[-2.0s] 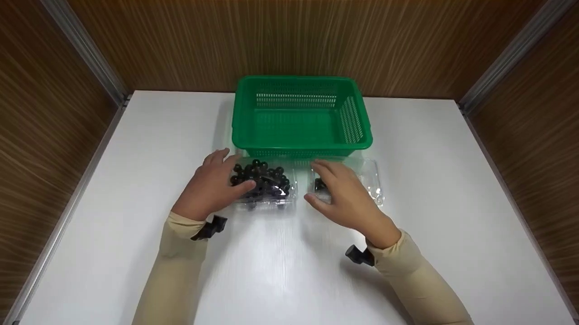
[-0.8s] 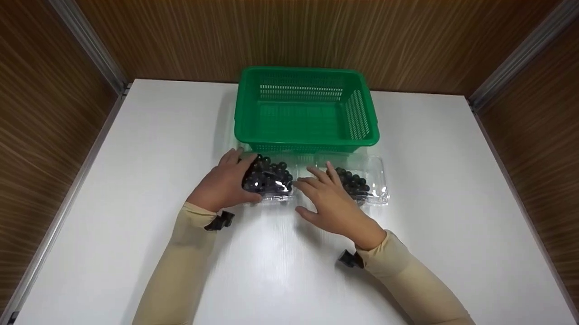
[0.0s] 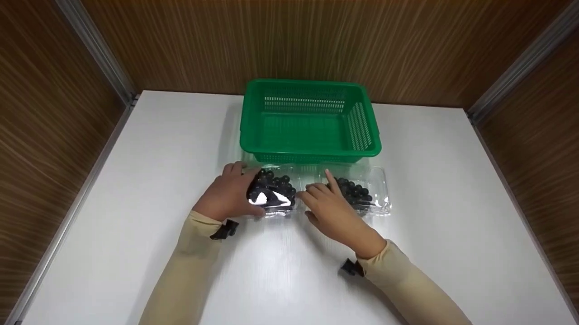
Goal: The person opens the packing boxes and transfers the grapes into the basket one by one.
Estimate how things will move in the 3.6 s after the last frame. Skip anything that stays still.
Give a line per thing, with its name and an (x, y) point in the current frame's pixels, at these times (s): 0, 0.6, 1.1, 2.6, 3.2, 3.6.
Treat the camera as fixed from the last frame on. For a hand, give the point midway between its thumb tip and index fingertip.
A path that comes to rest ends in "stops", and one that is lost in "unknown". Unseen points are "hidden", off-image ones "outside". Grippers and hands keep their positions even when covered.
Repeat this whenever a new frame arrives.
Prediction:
right hand: (308, 202) (305, 202) (302, 209) (300, 203) (301, 203) (299, 210)

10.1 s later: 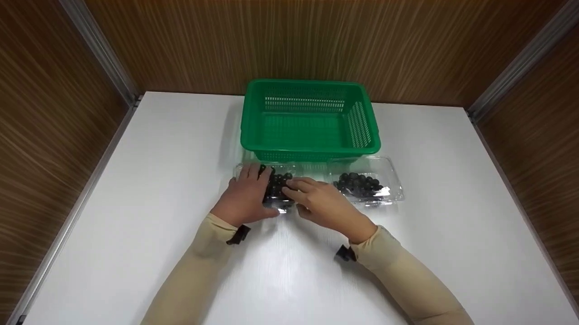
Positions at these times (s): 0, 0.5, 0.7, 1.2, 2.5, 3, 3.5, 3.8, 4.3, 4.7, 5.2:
right hand: (296, 195) (297, 194) (297, 194) (297, 191) (297, 186) (297, 186) (298, 185) (298, 185) (299, 185) (301, 184) (305, 182)

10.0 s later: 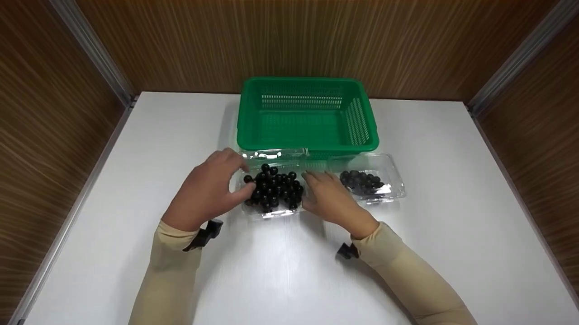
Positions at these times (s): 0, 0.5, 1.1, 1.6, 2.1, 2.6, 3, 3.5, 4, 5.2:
left hand: (256, 176) (268, 192) (264, 193) (267, 193) stops
right hand: (308, 183) (308, 183) (308, 183) (308, 186) (308, 188) (307, 190) (305, 190) (304, 190) (290, 182) (285, 178)

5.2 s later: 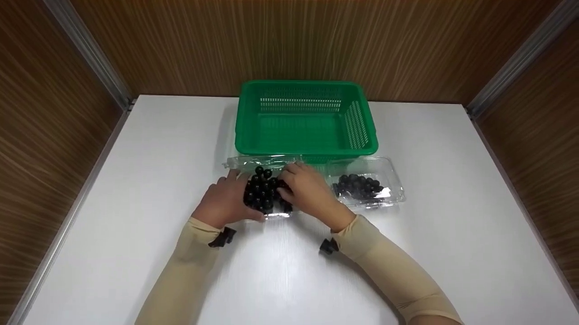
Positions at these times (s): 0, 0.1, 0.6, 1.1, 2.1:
bunch of dark grapes: (269, 190) (269, 191) (269, 189) (268, 191) (289, 186)
left hand: (266, 193) (267, 194) (268, 192) (263, 194) (250, 193)
right hand: (284, 182) (284, 182) (282, 179) (282, 180) (302, 171)

